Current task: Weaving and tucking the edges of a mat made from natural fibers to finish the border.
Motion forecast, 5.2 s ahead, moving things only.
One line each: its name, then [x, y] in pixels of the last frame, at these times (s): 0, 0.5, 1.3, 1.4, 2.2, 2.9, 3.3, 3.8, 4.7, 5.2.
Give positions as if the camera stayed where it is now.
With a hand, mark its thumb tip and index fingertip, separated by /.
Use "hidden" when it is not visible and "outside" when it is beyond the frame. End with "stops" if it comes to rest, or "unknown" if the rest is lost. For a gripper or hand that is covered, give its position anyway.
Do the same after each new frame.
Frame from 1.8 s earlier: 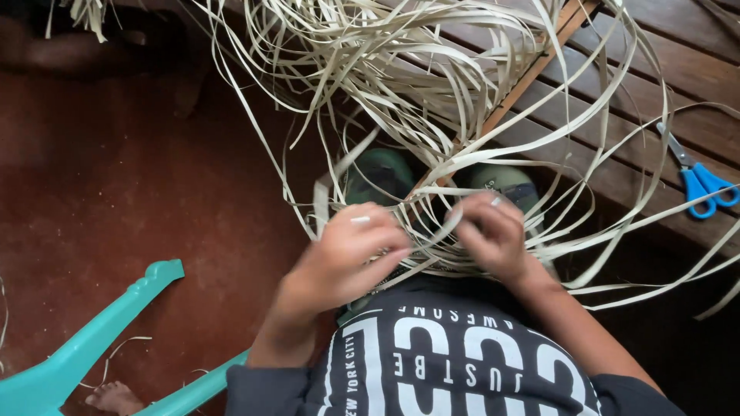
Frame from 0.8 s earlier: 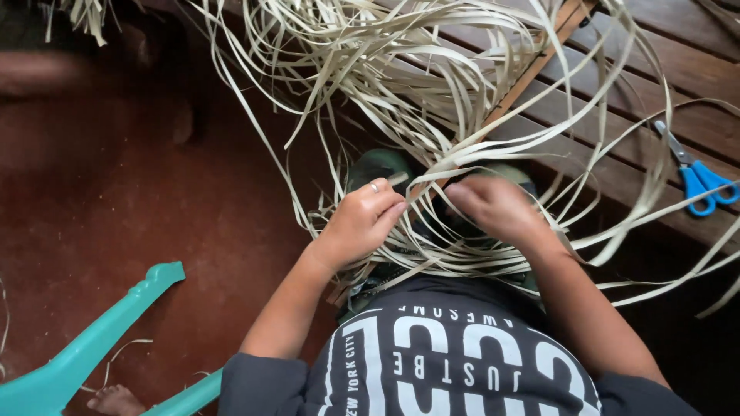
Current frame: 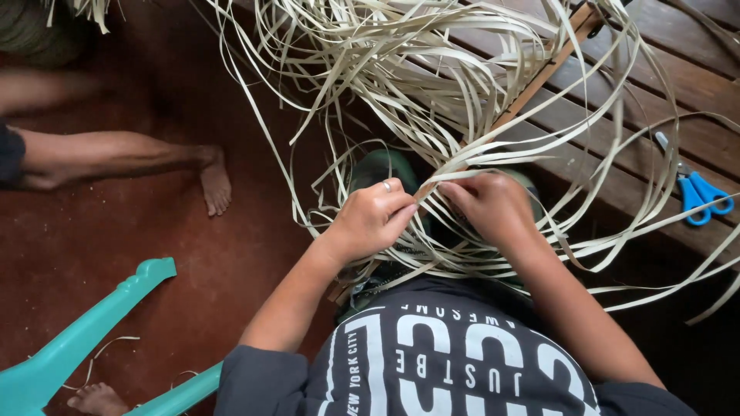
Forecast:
partly woven mat of pale fiber strips: [430, 157] [430, 159] [434, 161] [434, 161] [441, 160] [438, 161] [436, 162] [436, 162] [444, 161] [447, 164]
left hand: [415, 207]/[410, 211] [419, 210]/[411, 217] [418, 212]/[420, 216] [422, 209]/[418, 214] [427, 203]/[427, 203] [428, 198]/[420, 204] [429, 196]/[432, 197] [427, 196]/[422, 198] [435, 192]/[435, 191] [436, 196]/[434, 192]
right hand: [439, 186]/[449, 187] [444, 219]/[443, 217] [435, 204]/[435, 206] [456, 202]/[456, 199] [432, 252]/[437, 242] [450, 206]/[447, 200] [439, 188]/[446, 187] [457, 208]/[473, 211] [450, 200]/[452, 185] [445, 223]/[452, 212]

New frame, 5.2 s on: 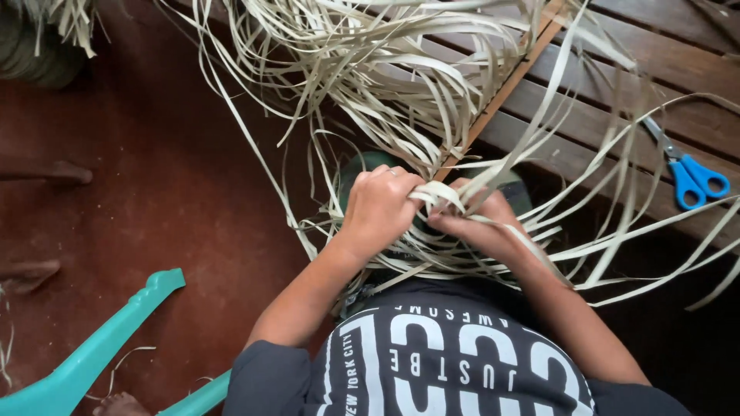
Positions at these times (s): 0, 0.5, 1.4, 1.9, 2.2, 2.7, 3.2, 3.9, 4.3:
partly woven mat of pale fiber strips: [428, 162] [424, 162] [427, 158] [424, 158] [428, 159] [432, 157] [422, 158] [415, 149] [424, 145]
left hand: [419, 194]/[418, 191] [424, 186]/[413, 186] [422, 190]/[416, 188] [409, 184]/[417, 189] [417, 178]/[421, 183] [427, 177]/[417, 182] [373, 32]/[371, 34] [424, 187]/[403, 188] [422, 175]/[403, 178]
right hand: [428, 222]/[435, 210] [429, 200]/[430, 201] [437, 172]/[437, 174] [475, 253]/[512, 171] [456, 243]/[438, 199] [477, 271]/[458, 250] [436, 224]/[458, 233] [428, 177]/[425, 173] [426, 178]/[421, 166]

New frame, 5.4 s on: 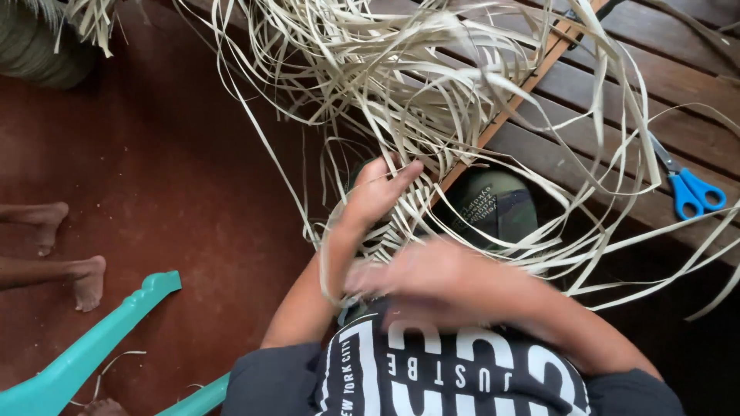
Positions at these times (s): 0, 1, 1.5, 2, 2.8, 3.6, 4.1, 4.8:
left hand: [420, 164]/[415, 169] [433, 212]/[450, 203] [438, 183]/[439, 160] [402, 300]/[407, 296] [411, 210]/[441, 207] [358, 229]/[360, 226] [273, 186]/[275, 195] [407, 198]/[403, 202]
right hand: [388, 321]/[347, 283] [433, 191]/[433, 193] [477, 206]/[483, 202] [416, 201]/[410, 180] [441, 178]/[427, 180] [424, 189]/[419, 163] [418, 189]/[419, 179] [438, 178]/[429, 172]

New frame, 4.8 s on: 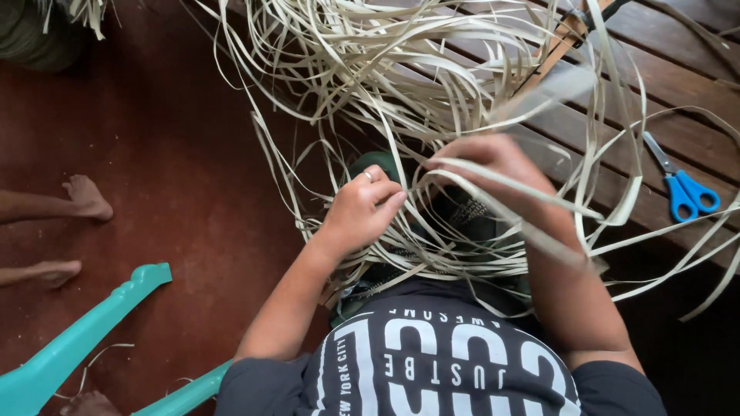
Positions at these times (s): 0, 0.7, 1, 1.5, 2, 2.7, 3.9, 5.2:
left hand: [405, 195]/[401, 198] [409, 206]/[409, 213] [409, 207]/[408, 213] [409, 210]/[406, 214] [410, 209]/[404, 215] [404, 204]/[401, 210] [408, 199]/[404, 200] [412, 196]/[409, 201]
right hand: [437, 174]/[428, 168] [434, 189]/[433, 207] [436, 186]/[437, 190] [429, 200]/[435, 209] [423, 212]/[427, 200] [409, 201]/[409, 188] [419, 221]/[416, 211] [424, 213]/[433, 215]

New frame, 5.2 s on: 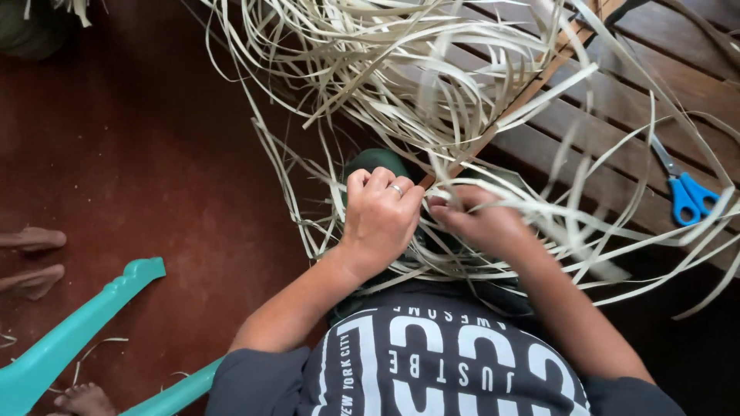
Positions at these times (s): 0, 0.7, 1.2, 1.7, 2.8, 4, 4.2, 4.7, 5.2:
left hand: [415, 198]/[412, 202] [425, 191]/[415, 192] [424, 196]/[423, 193] [424, 196]/[422, 193] [423, 190]/[424, 193] [430, 187]/[433, 180] [430, 185]/[435, 185] [431, 178]/[424, 186] [431, 181]/[428, 184]
right hand: [426, 213]/[435, 215] [442, 199]/[450, 191] [434, 224]/[438, 217] [450, 216]/[460, 200] [452, 170]/[457, 164] [452, 190]/[452, 172] [448, 183]/[449, 165] [439, 184]/[445, 174] [445, 207]/[457, 169]

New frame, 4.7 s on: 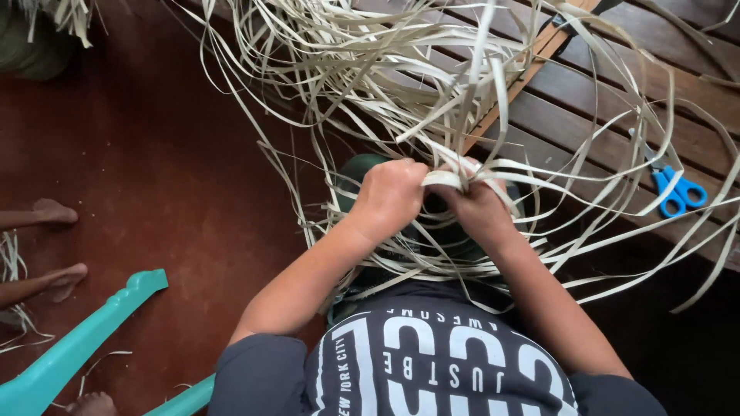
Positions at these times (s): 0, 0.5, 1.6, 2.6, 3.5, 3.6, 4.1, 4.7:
partly woven mat of pale fiber strips: [434, 153] [433, 150] [441, 151] [414, 147] [413, 157] [415, 153] [413, 154] [420, 149]
left hand: [420, 180]/[414, 187] [421, 183]/[418, 186] [413, 170]/[429, 172] [395, 200]/[391, 188] [385, 183]/[404, 177] [399, 180]/[414, 171] [413, 179]/[413, 172] [423, 186]/[428, 171]
right hand: [428, 184]/[433, 175] [431, 205]/[442, 168] [511, 302]/[489, 276] [422, 191]/[410, 148] [443, 177]/[439, 166] [438, 180]/[434, 170] [430, 173]/[425, 167] [428, 182]/[434, 178]

